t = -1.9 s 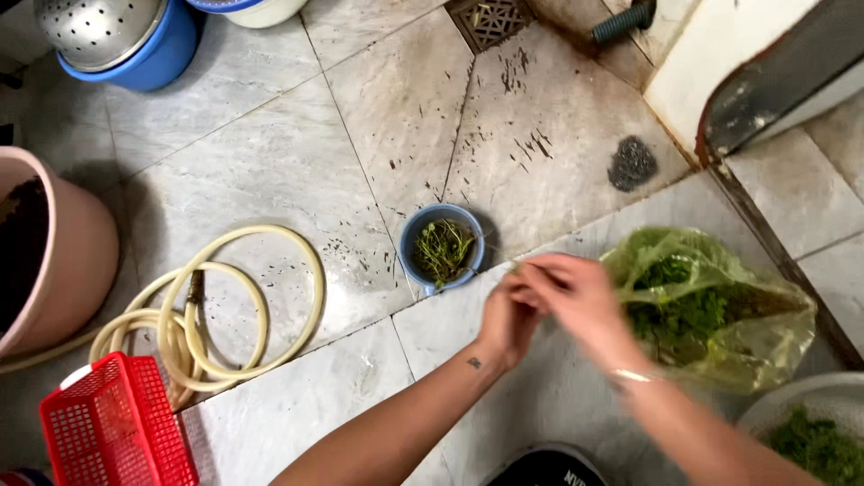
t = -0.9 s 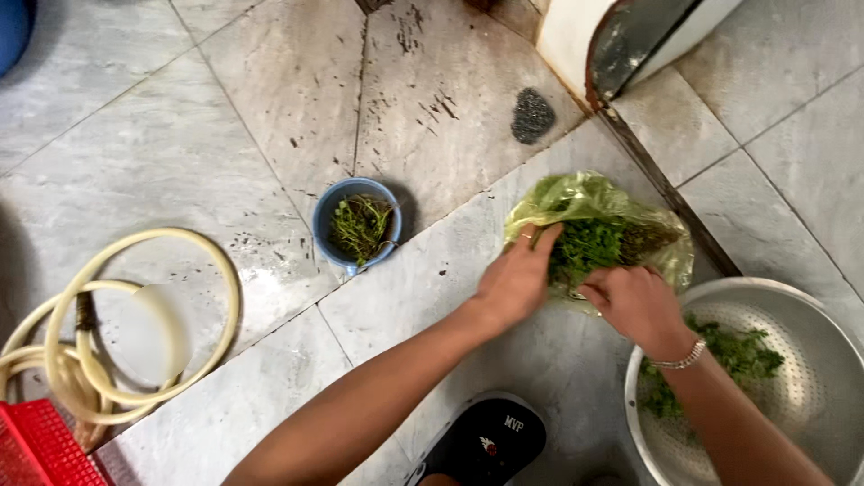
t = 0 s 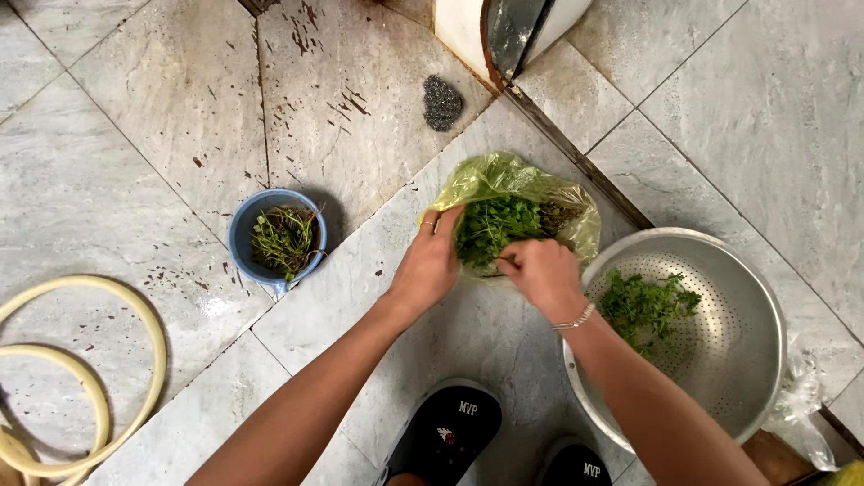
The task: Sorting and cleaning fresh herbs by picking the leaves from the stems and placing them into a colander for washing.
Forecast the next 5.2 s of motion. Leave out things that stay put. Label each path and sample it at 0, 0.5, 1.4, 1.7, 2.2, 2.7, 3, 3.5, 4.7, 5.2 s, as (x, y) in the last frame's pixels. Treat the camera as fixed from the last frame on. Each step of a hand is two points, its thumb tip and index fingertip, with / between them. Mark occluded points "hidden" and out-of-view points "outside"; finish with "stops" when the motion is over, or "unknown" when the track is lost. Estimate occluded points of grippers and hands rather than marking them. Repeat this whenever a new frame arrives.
thin brown herb stems: hidden (512, 275) (478, 200) (413, 211) (440, 268) (504, 273) (477, 271) (272, 233) hidden hidden
left hand: (445, 253)/(462, 209) (493, 255)/(496, 247) (446, 160)/(458, 164) (406, 175)/(415, 187) (453, 212)/(459, 222) (514, 238)/(531, 252) (492, 218)/(510, 242) (236, 183)/(281, 218) (462, 237)/(468, 225) (455, 227)/(465, 218)
right hand: (502, 266)/(501, 262) (538, 252)/(538, 247) (516, 277)/(516, 275) (485, 265)/(492, 260) (497, 257)/(500, 252) (531, 273)/(534, 270) (533, 263)/(529, 250) (523, 273)/(521, 269) (522, 247)/(526, 236) (523, 259)/(531, 258)

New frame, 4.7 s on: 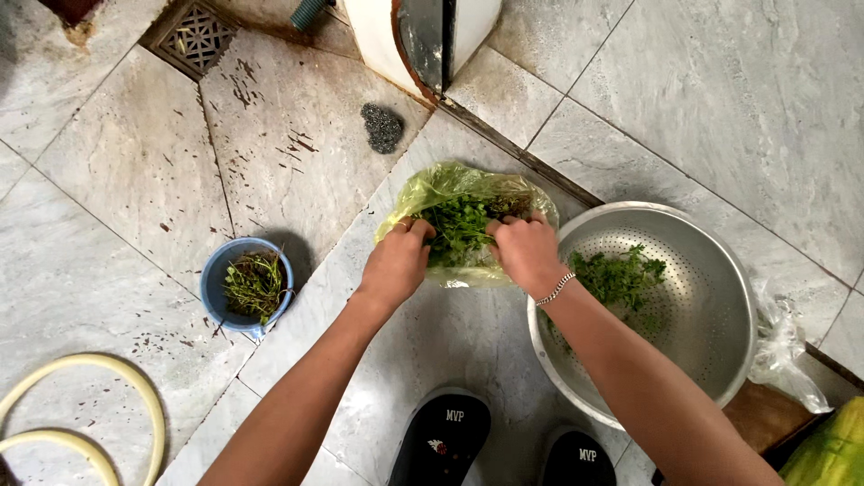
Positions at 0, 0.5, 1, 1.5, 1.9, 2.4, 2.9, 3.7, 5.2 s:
slender forked cilantro sprig: hidden (467, 245) (482, 242) (532, 246) (578, 247) (639, 286) (708, 350) (686, 343) hidden
left hand: (425, 250)/(429, 238) (415, 242)/(423, 231) (421, 237)/(437, 219) (486, 277)/(509, 219) (451, 270)/(460, 229) (588, 238)/(585, 241) (718, 344)/(711, 339) (671, 305)/(684, 307) (450, 226)/(464, 230)
right hand: (492, 247)/(493, 236) (489, 260)/(496, 257) (519, 241)/(520, 235) (567, 231)/(571, 237) (626, 230)/(631, 242) (724, 283)/(721, 308) (770, 357)/(774, 371) (772, 353)/(772, 377) (553, 277)/(543, 270)

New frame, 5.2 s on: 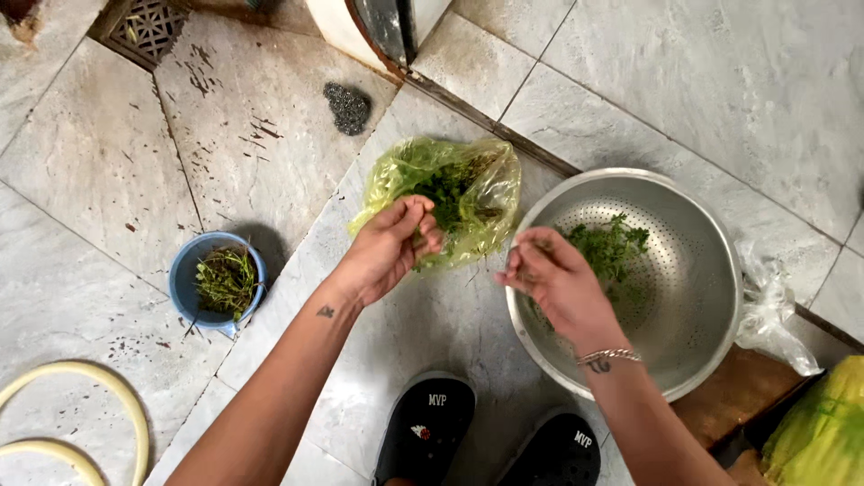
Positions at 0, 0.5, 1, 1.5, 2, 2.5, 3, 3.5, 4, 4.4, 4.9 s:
small curved cilantro sprig: hidden (472, 248) (502, 232) (541, 205) (618, 250) (682, 291) (689, 300) (600, 290) (522, 291) hidden hidden
left hand: (417, 202)/(432, 205) (430, 218)/(438, 233) (491, 259)/(499, 242) (465, 249)/(474, 227) (549, 208)/(551, 209) (670, 304)/(665, 305) (658, 304)/(660, 309) (592, 257)/(595, 266) (523, 296)/(523, 295) (483, 289)/(489, 292) (463, 267)/(471, 266)
right hand: (526, 249)/(516, 242) (478, 251)/(495, 256) (519, 233)/(519, 233) (570, 225)/(556, 231) (659, 277)/(638, 283) (722, 324)/(702, 330) (726, 334)/(708, 342) (731, 312)/(714, 323) (534, 241)/(527, 243) (464, 257)/(479, 242) (492, 245)/(499, 246)

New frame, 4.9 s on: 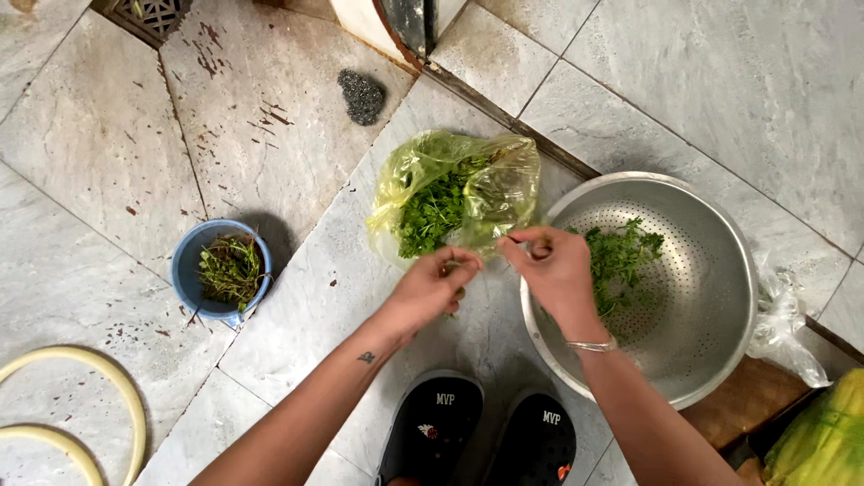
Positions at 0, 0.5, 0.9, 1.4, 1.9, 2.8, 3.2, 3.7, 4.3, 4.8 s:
leafy cilantro sprig with root: (497, 240) (648, 273) (698, 307) (693, 323) (671, 314) (657, 311) (795, 297) (739, 270) (274, 221) hidden
left hand: (475, 267)/(482, 266) (539, 217)/(544, 219) (634, 315)/(663, 312) (668, 310)/(689, 298) (655, 312)/(665, 312) (643, 302)/(634, 298) (642, 256)/(640, 269) (544, 293)/(557, 277) (491, 209)/(516, 200) (454, 229)/(458, 232)
right hand: (504, 245)/(511, 246) (622, 290)/(634, 303) (670, 331)/(662, 343) (655, 334)/(641, 324) (681, 317)/(658, 318) (668, 319)/(654, 328) (767, 294)/(755, 301) (732, 270)/(728, 277) (269, 235)/(284, 244) (394, 202)/(392, 196)

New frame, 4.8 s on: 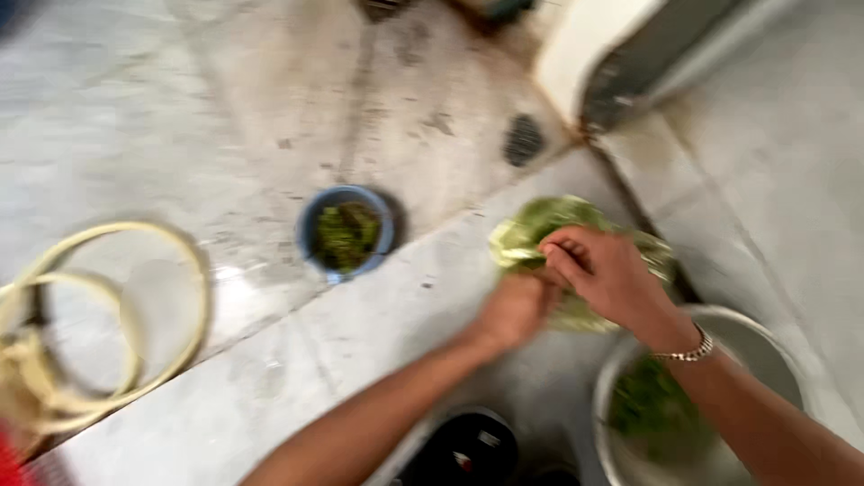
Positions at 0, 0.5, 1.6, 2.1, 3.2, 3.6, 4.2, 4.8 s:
yellow-green plastic bag of herbs: (574, 250) (599, 265) (607, 264) (595, 264) (612, 269) (612, 269) (612, 269) (593, 257)
thin wispy cilantro sprig: hidden (592, 294) (636, 302) (696, 310) (719, 321) (721, 296) hidden hidden
left hand: (563, 290)/(561, 294) (530, 275)/(545, 253) (606, 302)/(604, 272) (561, 302)/(581, 273) (681, 285)/(681, 282) (598, 241)/(605, 243) (571, 255)/(571, 257) (541, 275)/(562, 239)
right hand: (549, 251)/(545, 243) (597, 312)/(600, 312) (672, 324)/(674, 314) (748, 338)/(749, 333) (772, 352)/(768, 348) (747, 319)/(729, 311) (419, 226)/(409, 214) (602, 290)/(601, 290)

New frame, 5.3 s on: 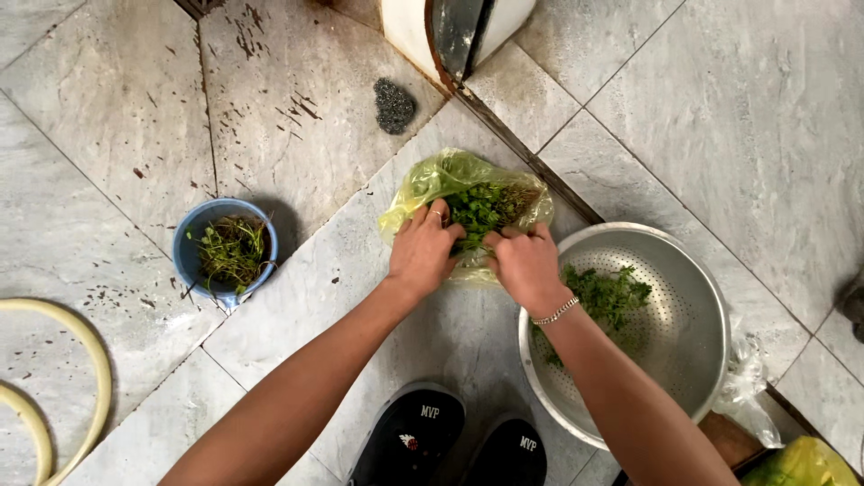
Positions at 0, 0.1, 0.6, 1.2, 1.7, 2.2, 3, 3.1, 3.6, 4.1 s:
long branching cilantro sprig: hidden (476, 242) (470, 249) (488, 248) (495, 216) (678, 133) (742, 300) (748, 317) (784, 361) (768, 357)
left hand: (454, 261)/(458, 239) (454, 263)/(458, 237) (469, 281)/(480, 234) (483, 291)/(509, 232) (470, 253)/(464, 241) (457, 277)/(449, 267) (696, 321)/(712, 318) (730, 347)/(742, 350) (796, 368)/(801, 386) (774, 390)/(773, 386)
right hand: (487, 259)/(489, 246) (487, 254)/(491, 240) (498, 256)/(498, 248) (522, 249)/(518, 241) (548, 214)/(542, 204) (602, 181)/(616, 171) (707, 381)/(731, 368) (711, 395)/(730, 384) (725, 427)/(730, 414) (726, 423)/(730, 409)

